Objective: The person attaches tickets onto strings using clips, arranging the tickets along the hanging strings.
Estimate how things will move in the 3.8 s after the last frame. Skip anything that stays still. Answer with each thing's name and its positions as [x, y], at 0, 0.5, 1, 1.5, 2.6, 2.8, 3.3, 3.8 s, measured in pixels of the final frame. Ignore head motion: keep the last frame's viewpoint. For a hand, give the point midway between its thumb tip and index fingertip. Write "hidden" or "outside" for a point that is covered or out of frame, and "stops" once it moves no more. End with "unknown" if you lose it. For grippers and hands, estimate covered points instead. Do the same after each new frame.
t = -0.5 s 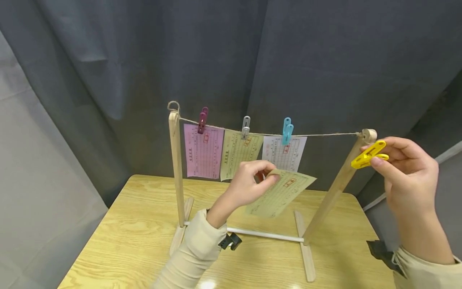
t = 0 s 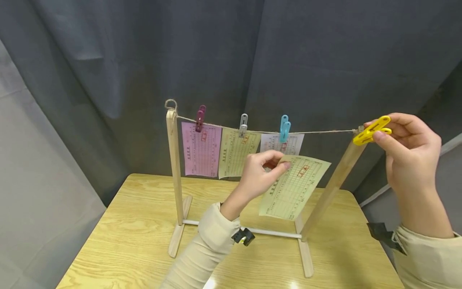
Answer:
pale yellow paper ticket: [294, 187] [312, 182] [319, 175] [321, 168] stops
yellow plastic clip: [372, 131] [361, 117] [352, 114] [346, 117] [337, 125] [337, 126] [334, 128] [331, 128]
left hand: [293, 163] [307, 157] [314, 151] [315, 146] [315, 143] stops
right hand: [379, 126] [367, 113] [360, 110] [355, 112] [345, 116] [344, 117] [340, 121] [336, 121]

